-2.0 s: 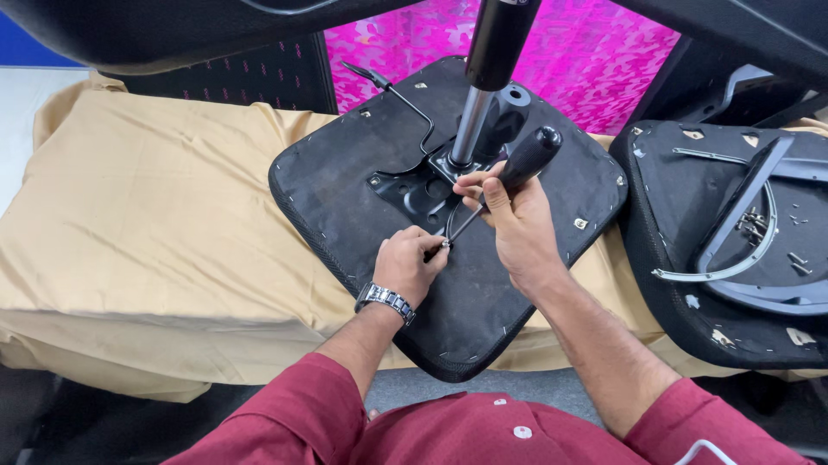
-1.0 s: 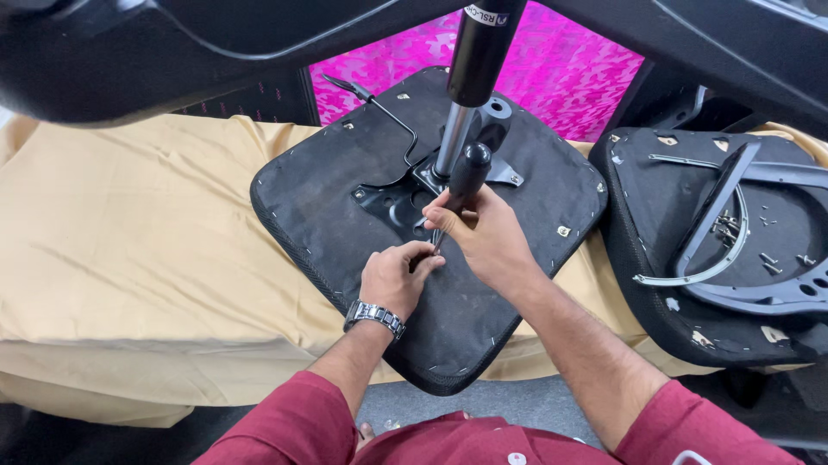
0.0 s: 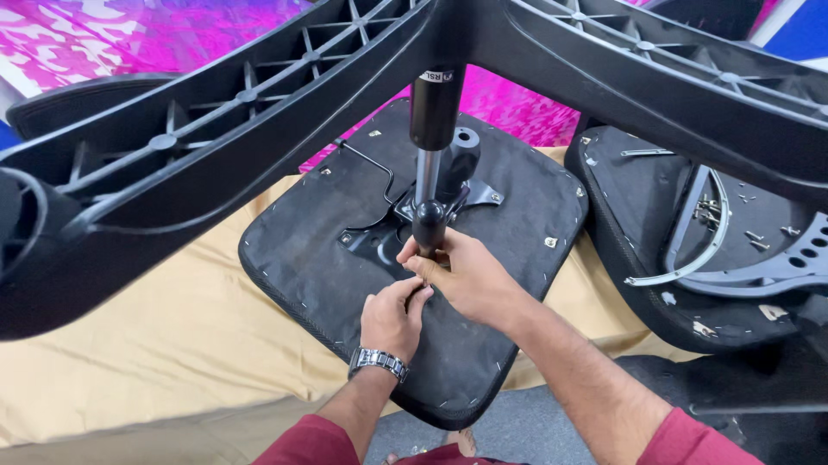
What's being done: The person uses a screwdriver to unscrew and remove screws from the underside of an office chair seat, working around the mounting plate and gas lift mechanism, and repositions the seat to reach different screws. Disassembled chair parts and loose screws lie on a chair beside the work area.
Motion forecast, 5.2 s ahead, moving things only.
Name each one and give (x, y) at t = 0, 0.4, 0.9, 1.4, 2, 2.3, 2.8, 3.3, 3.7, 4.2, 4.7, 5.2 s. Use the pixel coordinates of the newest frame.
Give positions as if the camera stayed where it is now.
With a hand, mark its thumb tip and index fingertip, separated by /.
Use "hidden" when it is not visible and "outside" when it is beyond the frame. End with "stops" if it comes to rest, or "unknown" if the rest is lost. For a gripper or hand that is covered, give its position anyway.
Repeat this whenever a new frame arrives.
black-handled screwdriver: (428, 236) (432, 226) (434, 239) (435, 229) (451, 230) (439, 246) (440, 243) (427, 248) (438, 249) (447, 239) (439, 242) (445, 247)
left hand: (429, 287)/(423, 282) (435, 292)/(427, 285) (440, 297)/(428, 292) (439, 293)/(433, 287) (436, 294)/(429, 284) (436, 297)/(430, 285) (440, 302)/(433, 287) (435, 293)/(425, 286) stops
right hand: (409, 262)/(406, 256) (416, 256)/(414, 239) (417, 264)/(420, 246) (422, 261)/(414, 244) (435, 262)/(423, 241) (425, 272)/(420, 250) (421, 272)/(419, 258) (413, 276)/(414, 255) (423, 274)/(419, 249) (428, 267)/(426, 252) (426, 274)/(418, 249) (419, 273)/(420, 264)

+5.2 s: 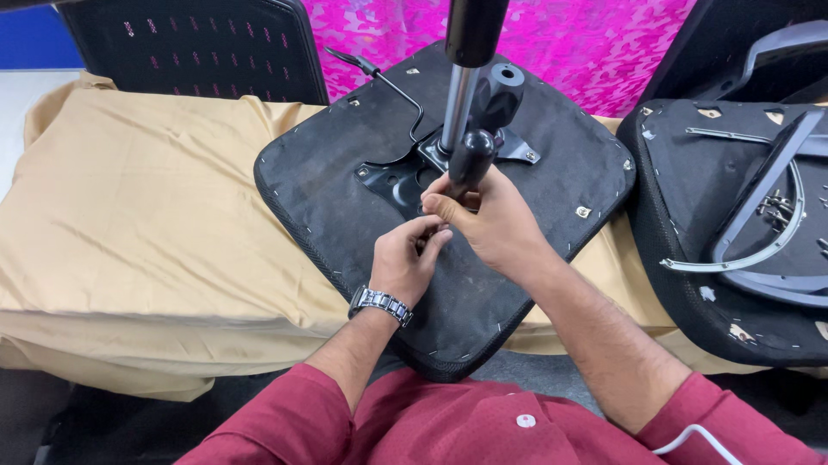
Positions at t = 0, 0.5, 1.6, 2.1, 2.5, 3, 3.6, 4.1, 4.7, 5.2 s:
black-handled screwdriver: (462, 176) (451, 187) (461, 168) (450, 172) (459, 162) (454, 169) (434, 170) (453, 177) (445, 182) (449, 174)
right hand: (427, 200)/(431, 192) (427, 213)/(428, 189) (432, 197)/(425, 176) (425, 202)/(433, 184) (434, 203)/(427, 173) (431, 200)/(437, 179) (424, 204)/(418, 182) (425, 210)/(423, 196) (421, 206)/(426, 187) (431, 213)/(419, 195)

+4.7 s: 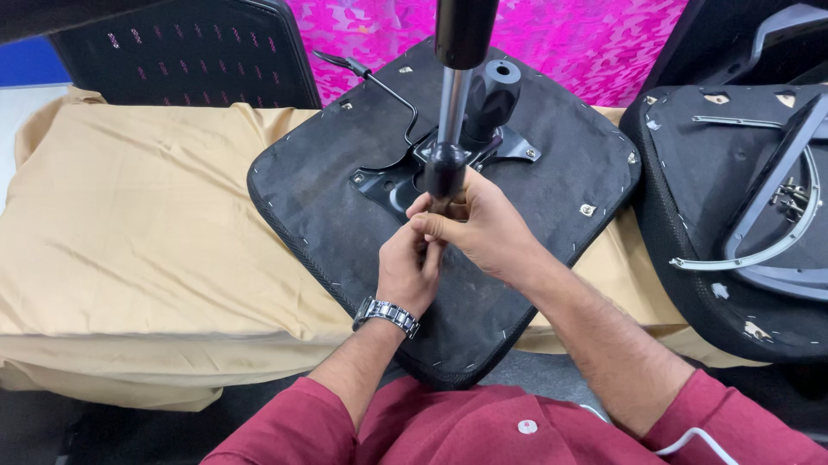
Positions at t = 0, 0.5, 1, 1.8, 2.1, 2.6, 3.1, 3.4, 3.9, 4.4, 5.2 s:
black-handled screwdriver: (442, 187) (446, 179) (466, 190) (457, 177) (478, 179) (457, 174) (478, 179) (460, 183) (454, 182) (463, 183) (460, 187)
right hand: (418, 214)/(422, 193) (429, 221)/(415, 202) (427, 217)/(429, 213) (440, 216)/(430, 188) (447, 206)/(442, 185) (437, 209)/(438, 183) (435, 208)/(439, 205) (432, 217)/(446, 197) (429, 218)/(423, 202) (436, 219)/(452, 195) (437, 223)/(431, 196)

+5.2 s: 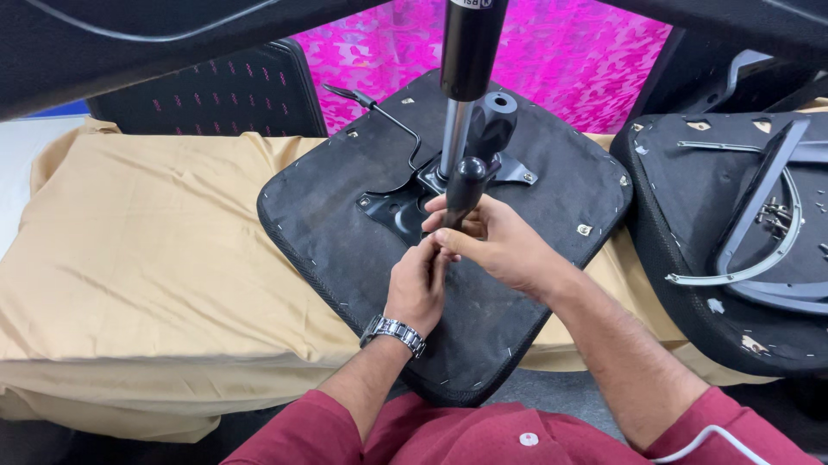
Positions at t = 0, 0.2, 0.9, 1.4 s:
black-handled screwdriver: (458, 205) (469, 201) (477, 202) (454, 198)
right hand: (438, 239)/(431, 214) (438, 229)/(446, 213) (439, 227)/(445, 226) (440, 232)/(432, 214)

